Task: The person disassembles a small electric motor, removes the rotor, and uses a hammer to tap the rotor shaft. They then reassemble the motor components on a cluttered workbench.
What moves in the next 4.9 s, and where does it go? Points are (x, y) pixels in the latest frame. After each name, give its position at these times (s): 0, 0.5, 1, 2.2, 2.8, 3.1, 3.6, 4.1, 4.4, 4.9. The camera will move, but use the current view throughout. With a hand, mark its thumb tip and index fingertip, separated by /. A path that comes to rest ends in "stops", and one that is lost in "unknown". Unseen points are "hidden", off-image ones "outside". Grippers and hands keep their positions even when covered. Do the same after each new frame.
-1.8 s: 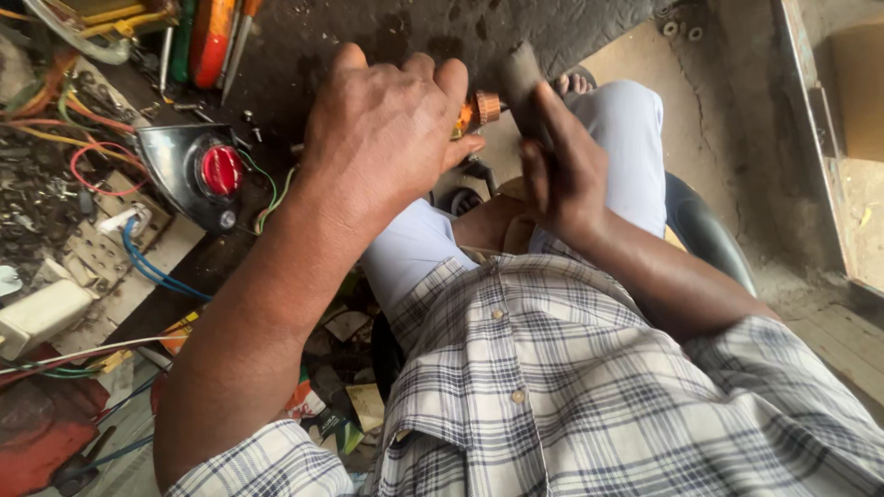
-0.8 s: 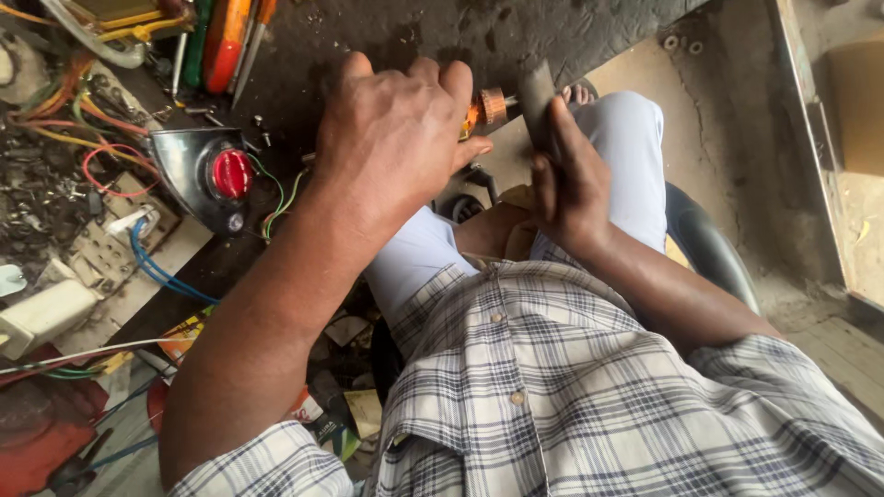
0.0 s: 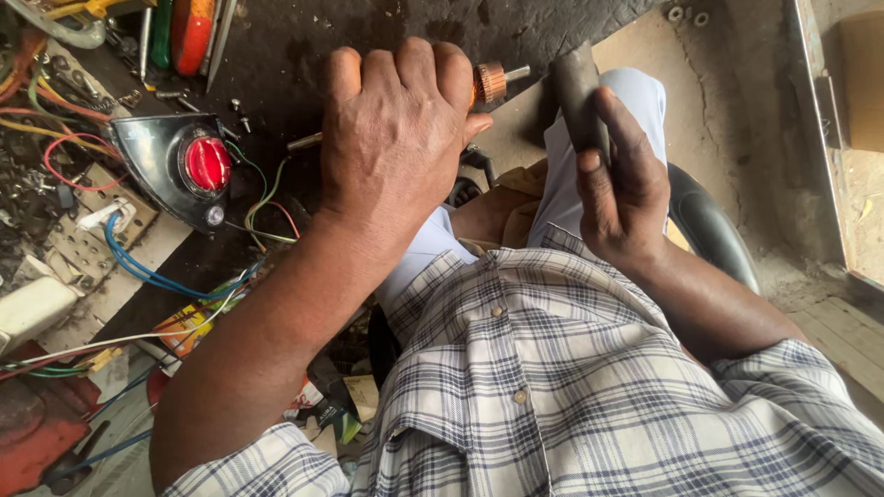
dark gray metal file: (584, 110) (537, 66) (546, 92) (554, 109) (532, 67) (548, 100) (619, 98) (542, 94) (540, 84) (553, 106)
left hand: (484, 115)/(431, 47) (486, 108)/(430, 46) (494, 119)/(438, 67) (488, 120)/(438, 72) (487, 120)/(437, 72) (487, 124)/(438, 77) (481, 113)/(431, 69) (476, 117)/(427, 64) stops
right hand: (593, 156)/(609, 101) (554, 123)/(571, 63) (556, 129)/(564, 63) (555, 136)/(568, 74) (549, 124)/(561, 63) (551, 145)/(567, 87) (618, 152)/(648, 97) (551, 138)/(564, 82) (552, 136)/(568, 74) (558, 138)/(568, 73)

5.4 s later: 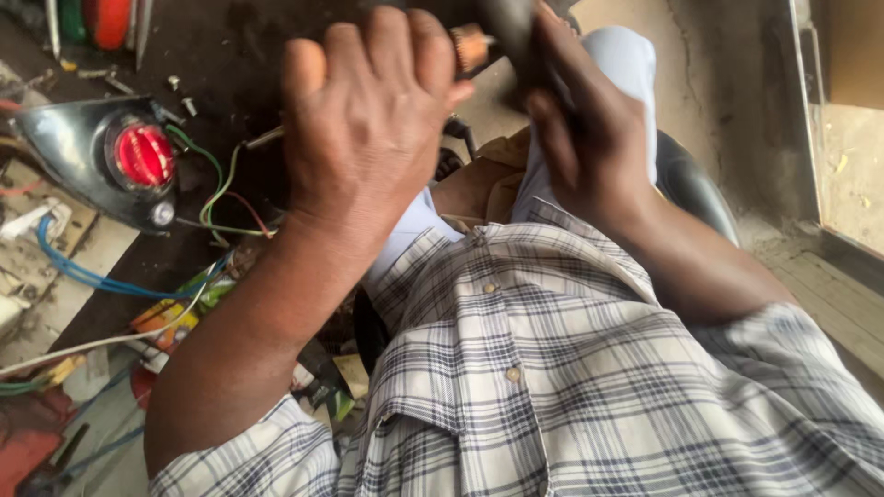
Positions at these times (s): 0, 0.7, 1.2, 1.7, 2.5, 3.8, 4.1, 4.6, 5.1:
dark gray metal file: (528, 52) (530, 60) (532, 70) (620, 33) (573, 63) (512, 30) (512, 30) (509, 20) (560, 13)
left hand: (457, 85)/(400, 21) (462, 81)/(395, 23) (456, 77)/(392, 45) (452, 90)/(397, 41) (452, 81)/(397, 22) (460, 90)/(411, 26) (462, 84)/(414, 39) (459, 79)/(410, 41) (471, 66)/(413, 48)
right hand: (540, 90)/(551, 16) (543, 101)/(549, 25) (542, 108)/(551, 39) (611, 92)/(640, 11) (581, 115)/(596, 48) (533, 99)/(549, 27) (536, 97)/(552, 25) (535, 93)/(552, 19) (568, 76)/outside

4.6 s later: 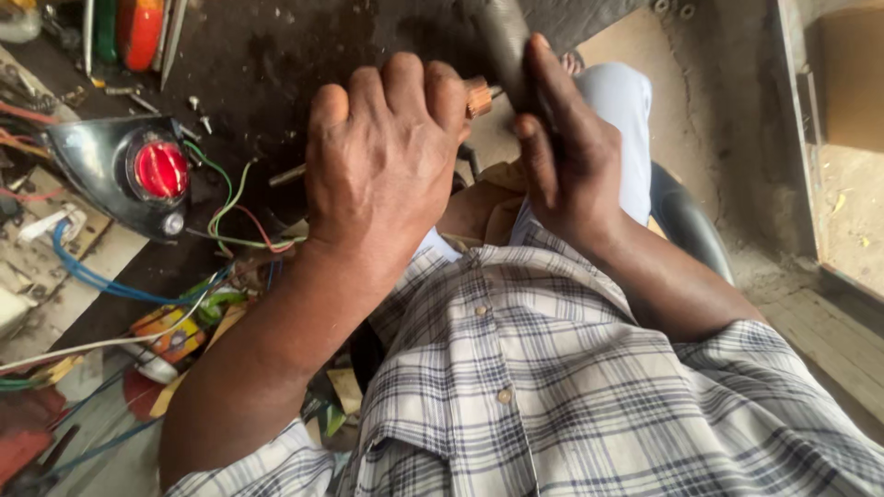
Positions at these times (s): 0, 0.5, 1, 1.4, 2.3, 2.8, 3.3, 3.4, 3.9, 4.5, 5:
dark gray metal file: (512, 59) (559, 55) (536, 110) (537, 108) (519, 91) (502, 63) (497, 65) (524, 99) (641, 85) (546, 141) (550, 127)
left hand: (463, 110)/(418, 75) (475, 100)/(420, 82) (437, 98)/(418, 80) (456, 91)/(419, 79) (467, 91)/(416, 82) (467, 82)/(417, 70) (445, 90)/(410, 76) (429, 101)/(409, 80) (464, 96)/(412, 69) (456, 118)/(410, 64) (447, 120)/(410, 57)
right hand: (535, 126)/(553, 60) (566, 112)/(587, 44) (548, 152)/(561, 91) (545, 148)/(556, 81) (531, 128)/(545, 64) (525, 120)/(539, 54) (524, 124)/(536, 53) (537, 145)/(549, 79) (623, 134)/(644, 67) (560, 181)/(569, 125) (563, 173)/(574, 111)

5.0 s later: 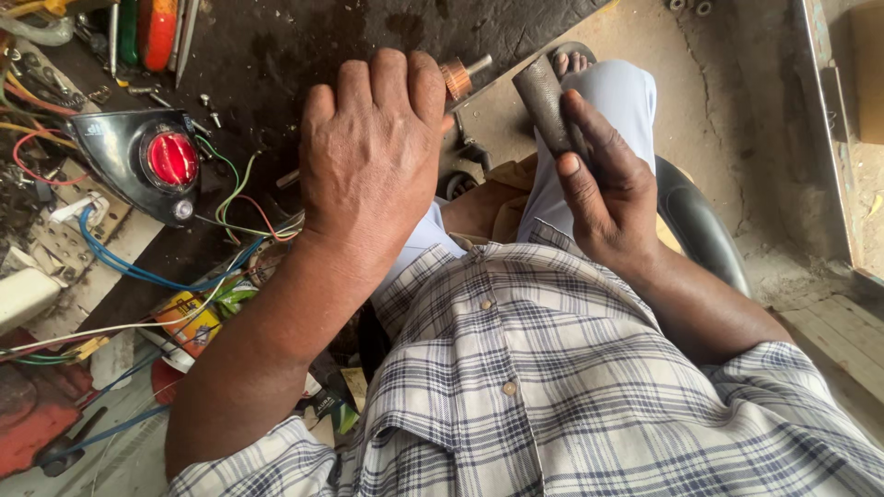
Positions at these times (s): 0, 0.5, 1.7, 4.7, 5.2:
dark gray metal file: (551, 117) (516, 79) (538, 98) (623, 261) (574, 174)
right hand: (565, 163)/(575, 100) (532, 127)/(542, 63) (545, 132)/(555, 68) (623, 316)/(648, 246) (581, 223)/(601, 154)

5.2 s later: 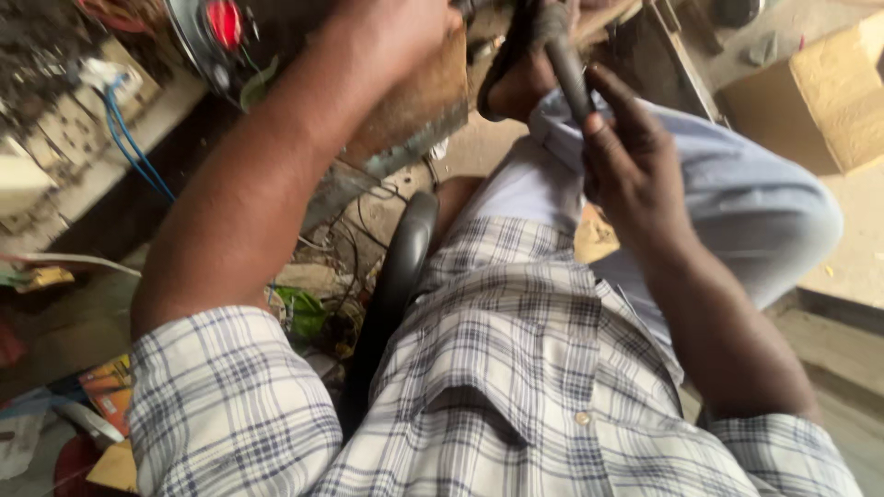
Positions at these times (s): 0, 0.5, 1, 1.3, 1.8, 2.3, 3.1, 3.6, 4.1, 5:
motor rotor with copper windings: hidden hidden (427, 38) (426, 45) (428, 32) (425, 20) (434, 11) (433, 1) stops
dark gray metal file: (572, 83) (552, 72) (575, 34) (582, 76) (587, 108) (547, 86) (522, 50) (520, 35) (517, 36) (527, 46)
right hand: (585, 120)/(591, 69) (567, 103)/(569, 60) (592, 55)/(593, 13) (604, 104)/(603, 67) (600, 141)/(604, 98) (561, 118)/(570, 72) (535, 79)/(540, 22) (536, 74)/(543, 16) (540, 76)/(546, 20) (534, 71)/(542, 12)

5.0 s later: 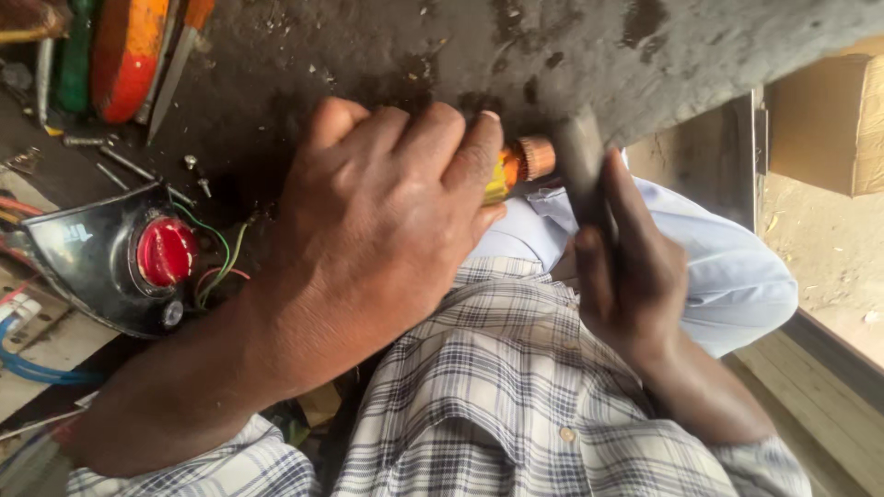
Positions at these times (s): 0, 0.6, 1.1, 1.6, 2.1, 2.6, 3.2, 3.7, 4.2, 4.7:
motor rotor with copper windings: (482, 175) (470, 170) (433, 165) (481, 291) (491, 301) (490, 296) (526, 318) (454, 185) (442, 158) (439, 157)
dark gray metal file: (587, 177) (659, 180) (666, 219) (666, 241) (654, 247) (653, 249) (654, 247) (647, 239) (615, 222) (572, 188)
left hand: (499, 216)/(484, 115) (479, 208)/(472, 118) (470, 202)/(446, 96) (475, 313)/(498, 216) (470, 301)/(518, 243) (460, 273)/(529, 253) (536, 334)/(546, 262) (465, 206)/(480, 138) (464, 189)/(456, 95) (467, 195)/(447, 91)
right hand: (588, 211)/(621, 143) (660, 235)/(692, 174) (670, 269)/(688, 215) (669, 287)/(682, 233) (657, 297)/(669, 242) (656, 300)/(666, 243) (658, 295)/(668, 239) (653, 288)/(663, 233) (623, 273)/(631, 214) (583, 250)/(594, 179)

